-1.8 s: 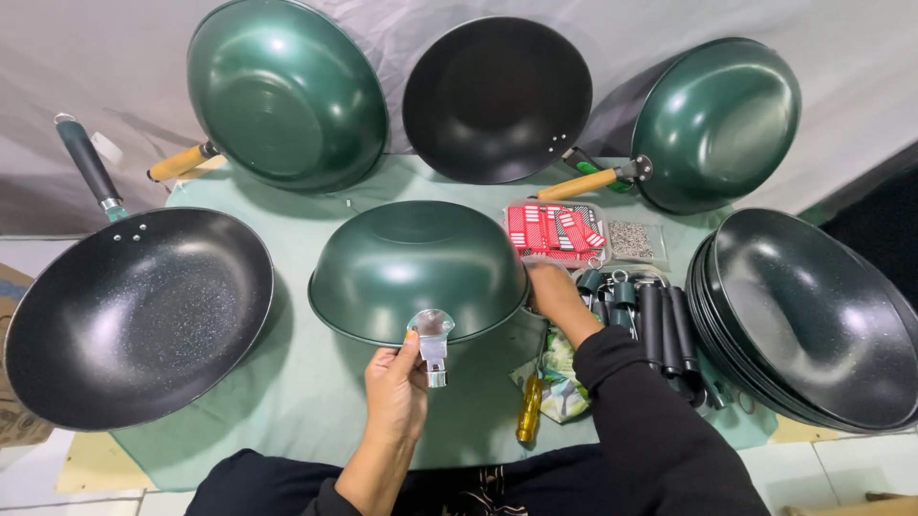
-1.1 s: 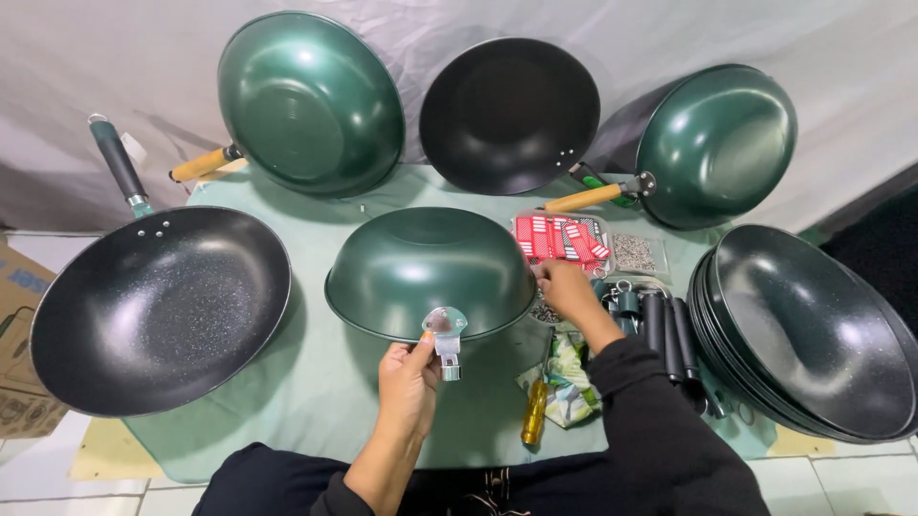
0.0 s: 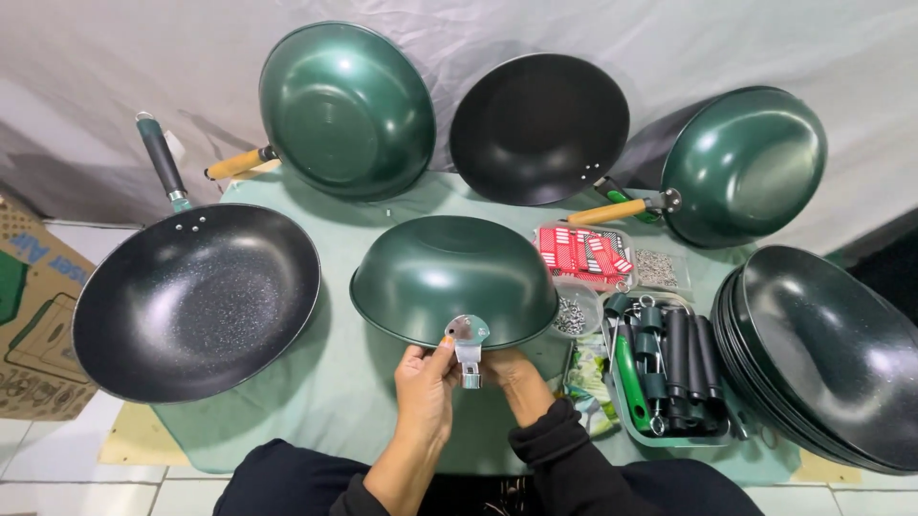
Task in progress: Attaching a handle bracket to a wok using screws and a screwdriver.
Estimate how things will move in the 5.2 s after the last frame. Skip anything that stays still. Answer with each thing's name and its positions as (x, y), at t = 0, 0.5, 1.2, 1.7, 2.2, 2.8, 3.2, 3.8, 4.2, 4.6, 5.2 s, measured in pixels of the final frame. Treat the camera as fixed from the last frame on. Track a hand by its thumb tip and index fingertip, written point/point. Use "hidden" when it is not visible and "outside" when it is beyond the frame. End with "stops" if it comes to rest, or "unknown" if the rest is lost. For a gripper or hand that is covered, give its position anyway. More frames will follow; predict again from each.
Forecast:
silver metal handle bracket: (468, 347) (473, 350) (471, 351) (465, 347) (461, 346) (461, 350) (463, 350) (472, 350) (477, 357) (480, 370) (481, 380)
small silver nut: hidden hidden hidden hidden hidden hidden hidden (547, 263) (464, 333) hidden hidden
right hand: (460, 374)/(452, 368) (488, 349)/(475, 337) (462, 353)/(457, 344) (465, 402)/(451, 396) (590, 317)/(581, 314) (561, 304)/(563, 298) (562, 303)/(562, 299) (555, 267)/(554, 258) (474, 335)/(473, 329) (468, 340)/(465, 335) (468, 342)/(463, 332)

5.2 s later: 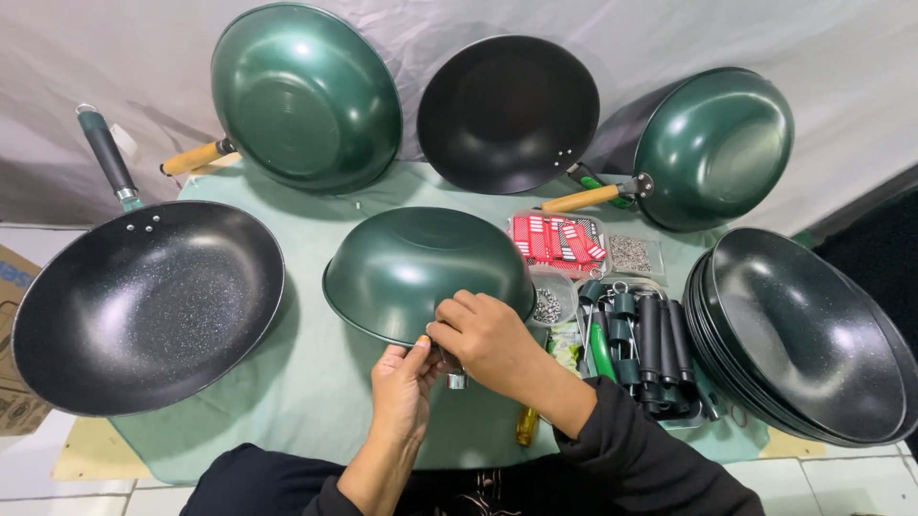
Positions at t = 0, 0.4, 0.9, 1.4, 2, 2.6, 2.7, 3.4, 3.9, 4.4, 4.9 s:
silver metal handle bracket: (456, 377) (455, 370) (454, 366) (453, 365) (453, 360) (453, 351) (453, 350) (452, 366) (451, 351) (452, 365) (452, 358)
right hand: (438, 340)/(433, 330) (438, 333)/(444, 332) (434, 338)/(445, 329) (436, 333)/(444, 330) (445, 334)/(433, 329) (453, 316)/(442, 301) (456, 318)/(442, 306) (434, 333)/(440, 331) (453, 322)/(439, 310) (435, 333)/(443, 328) (437, 330)/(430, 317)

